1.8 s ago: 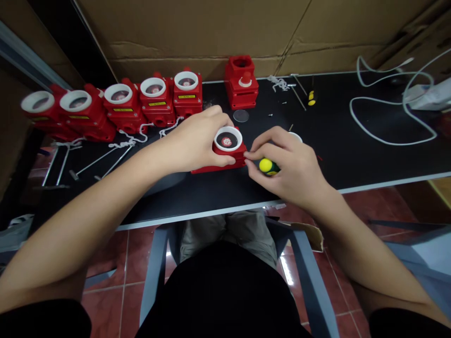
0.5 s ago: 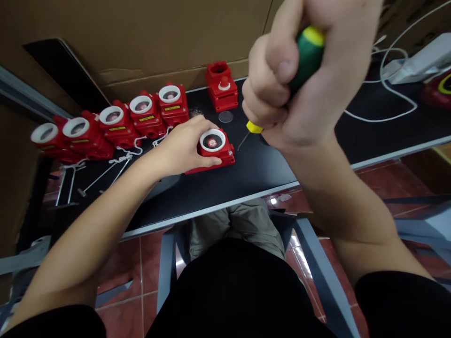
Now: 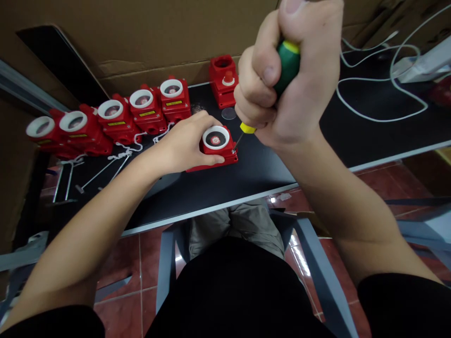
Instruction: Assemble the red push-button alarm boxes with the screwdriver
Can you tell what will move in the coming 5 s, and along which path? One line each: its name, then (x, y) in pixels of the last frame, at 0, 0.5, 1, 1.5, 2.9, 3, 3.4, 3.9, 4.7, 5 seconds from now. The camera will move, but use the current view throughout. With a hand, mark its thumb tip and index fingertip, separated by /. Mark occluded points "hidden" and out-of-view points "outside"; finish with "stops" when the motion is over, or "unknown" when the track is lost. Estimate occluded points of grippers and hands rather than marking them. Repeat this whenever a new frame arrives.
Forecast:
red alarm box with white ring: (213, 150) (213, 150) (197, 144) (200, 142) (204, 142) stops
green and yellow screwdriver: (271, 89) (264, 88) (218, 69) (223, 79) (239, 75) (239, 72) (230, 80) (236, 75) (232, 80) (232, 77)
small silver screw: (233, 152) (234, 151) (227, 146) (220, 141) (225, 145) stops
left hand: (220, 160)/(223, 135) (220, 158)/(226, 135) (205, 151)/(203, 124) (201, 150)/(190, 118) (204, 157)/(197, 125) (204, 157)/(196, 125) (204, 156)/(197, 125) stops

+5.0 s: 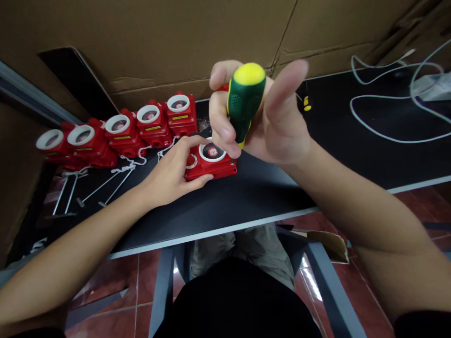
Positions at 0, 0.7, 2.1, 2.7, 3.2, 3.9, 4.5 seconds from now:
green and yellow screwdriver: (242, 107) (247, 108) (261, 103) (259, 112) (260, 106) (259, 114) (253, 113)

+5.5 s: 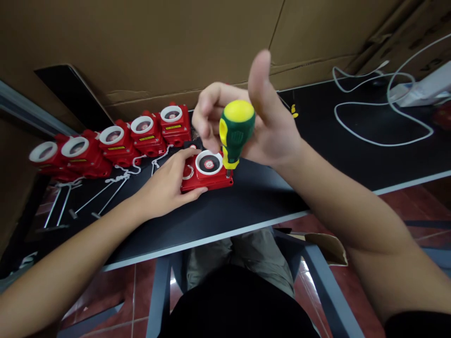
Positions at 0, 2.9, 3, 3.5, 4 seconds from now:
green and yellow screwdriver: (235, 135) (240, 133) (239, 131) (246, 134) (251, 125)

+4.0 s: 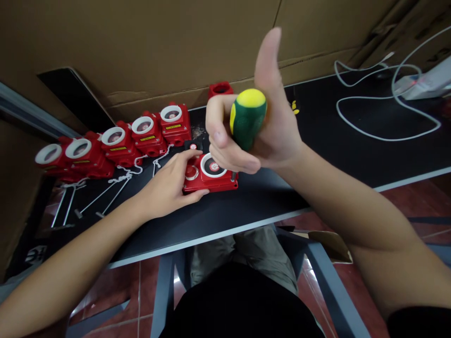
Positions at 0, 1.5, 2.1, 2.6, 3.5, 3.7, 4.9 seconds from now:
green and yellow screwdriver: (246, 125) (235, 128) (231, 136) (230, 143) (237, 133) (245, 132) (230, 130)
small silver screw: (233, 180) (233, 171) (227, 180) (226, 187) (232, 181) (234, 182) (233, 179)
left hand: (204, 191)/(201, 155) (200, 186)/(195, 153) (196, 185)/(198, 157) stops
right hand: (236, 11)/(231, 150) (231, 63)/(226, 130) unknown

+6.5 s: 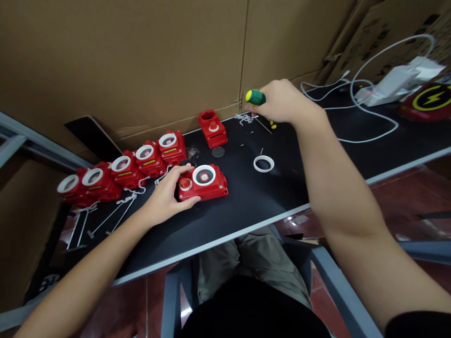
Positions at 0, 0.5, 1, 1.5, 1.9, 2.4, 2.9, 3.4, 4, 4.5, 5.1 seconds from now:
red alarm box with white ring: (202, 184) (203, 185) (203, 184) (203, 185) (202, 187) (197, 192) (200, 194) (200, 195) (201, 195) (193, 195) (192, 196)
green and yellow screwdriver: (257, 98) (262, 111) (253, 116) (251, 116) (246, 110) (218, 148) (216, 153) (216, 160) (213, 170) (219, 151) (217, 167)
small silver screw: hidden hidden hidden hidden hidden (213, 167) (214, 172) (218, 178) (219, 177) (220, 177) hidden
left hand: (199, 197)/(193, 170) (199, 196)/(194, 173) (199, 196)/(194, 173) (199, 196)/(194, 174) (195, 198)/(194, 173) (194, 206)/(193, 178) (204, 211)/(195, 166) (203, 209)/(197, 179) (204, 210)/(197, 181) (194, 207)/(193, 181) (192, 207)/(192, 182)
right hand: (244, 112)/(256, 114) (259, 120)/(266, 113) (252, 125)/(252, 119) (250, 125)/(250, 118) (241, 122)/(243, 118) (211, 172)/(212, 167) (212, 176)/(211, 170) (214, 185)/(215, 177) (213, 190)/(217, 180) (218, 170)/(215, 164) (222, 176)/(229, 170)

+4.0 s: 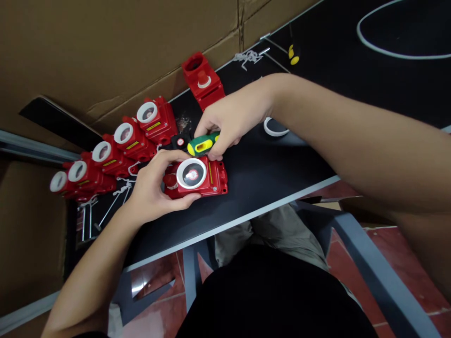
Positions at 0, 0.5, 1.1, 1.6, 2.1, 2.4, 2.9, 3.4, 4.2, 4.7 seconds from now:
red alarm box with white ring: (195, 178) (186, 180) (185, 180) (186, 179) (187, 179) (187, 178) (185, 178) (174, 194) (176, 183) (176, 183)
green and yellow screwdriver: (206, 145) (211, 116) (213, 139) (199, 136) (201, 131) (199, 135) (207, 118) (198, 157) (192, 149) (193, 148)
small silver screw: (215, 153) (217, 151) hidden hidden (202, 156) (201, 157) hidden hidden hidden hidden
left hand: (201, 196)/(188, 162) (190, 193)/(182, 162) (188, 192)/(182, 164) (189, 191)/(182, 162) (190, 192)/(183, 161) (191, 191)/(184, 160) (189, 191)/(183, 161) (170, 202)/(174, 177) (178, 198)/(175, 166) (180, 197)/(174, 166)
right hand: (208, 171)/(212, 157) (213, 144)/(210, 136) (220, 150)/(228, 141) (196, 166)/(208, 150) (201, 157)/(207, 152) (201, 160)/(208, 152) (208, 141)/(208, 138) (202, 171)/(201, 165) (194, 172)/(201, 160) (192, 169)/(202, 153)

